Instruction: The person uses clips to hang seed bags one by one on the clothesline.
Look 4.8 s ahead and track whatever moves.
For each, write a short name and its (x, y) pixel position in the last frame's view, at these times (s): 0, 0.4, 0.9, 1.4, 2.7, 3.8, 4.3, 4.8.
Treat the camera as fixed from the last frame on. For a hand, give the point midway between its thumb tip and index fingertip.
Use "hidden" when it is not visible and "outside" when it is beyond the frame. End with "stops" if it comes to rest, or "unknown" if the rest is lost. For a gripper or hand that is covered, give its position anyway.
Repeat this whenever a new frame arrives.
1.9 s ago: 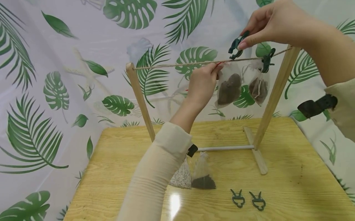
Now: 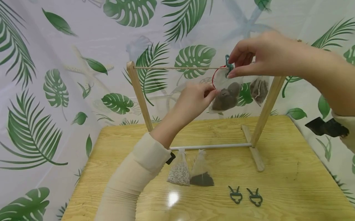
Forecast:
dark green clip: (236, 195) (236, 195) (236, 195) (236, 195) (236, 195) (236, 194) (242, 193) (233, 185)
left hand: (219, 96) (214, 113) (203, 128) (198, 139) (202, 148) (205, 155) (206, 154) (204, 156)
right hand: (234, 76) (228, 104) (223, 131) (221, 151) (227, 178) (232, 183) (237, 185) (230, 174)

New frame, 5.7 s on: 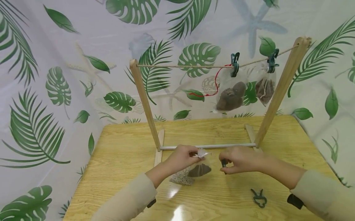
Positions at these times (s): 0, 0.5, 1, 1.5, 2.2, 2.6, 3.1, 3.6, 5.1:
mesh bag of black seeds: (200, 167) (197, 156) (195, 146) (190, 124) (195, 101) (197, 94) (203, 91) (206, 93) (204, 96)
dark green clip: (224, 163) (221, 151) (221, 138) (218, 122) (212, 82) (211, 60) (207, 66) (204, 67) (204, 68)
left hand: (207, 155) (203, 146) (196, 133) (186, 111) (190, 88) (192, 80) (195, 76) (196, 77) (184, 101)
right hand: (223, 162) (221, 150) (220, 139) (221, 121) (221, 81) (221, 58) (214, 62) (209, 64) (211, 100)

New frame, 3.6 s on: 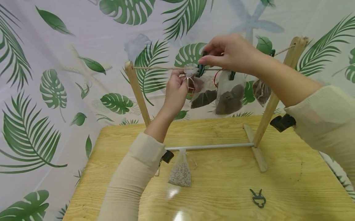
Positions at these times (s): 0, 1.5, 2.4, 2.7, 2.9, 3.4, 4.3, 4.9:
left hand: (193, 77) (181, 102) (185, 153) (180, 160) (178, 159) (179, 158) (187, 153) (189, 155)
right hand: (206, 64) (208, 101) (221, 139) (229, 149) (235, 156) (243, 170) (252, 179) (250, 182)

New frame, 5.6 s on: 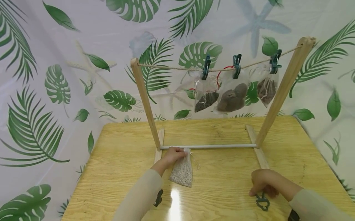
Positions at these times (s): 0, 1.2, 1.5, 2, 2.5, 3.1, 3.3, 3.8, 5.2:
mesh bag of pale seeds: (182, 172) (182, 173) (182, 174) (183, 165) (178, 154) (174, 142) (174, 138) (176, 129) (176, 94)
dark green clip: (262, 201) (247, 183) (240, 176) (234, 173) (229, 159) (224, 144) (221, 138) (213, 118) (183, 63)
left hand: (191, 150) (192, 155) (191, 155) (190, 151) (186, 141) (180, 128) (179, 124) (181, 114) (179, 74)
right hand: (254, 185) (244, 176) (238, 172) (234, 167) (230, 155) (225, 141) (221, 136) (216, 115) (194, 60)

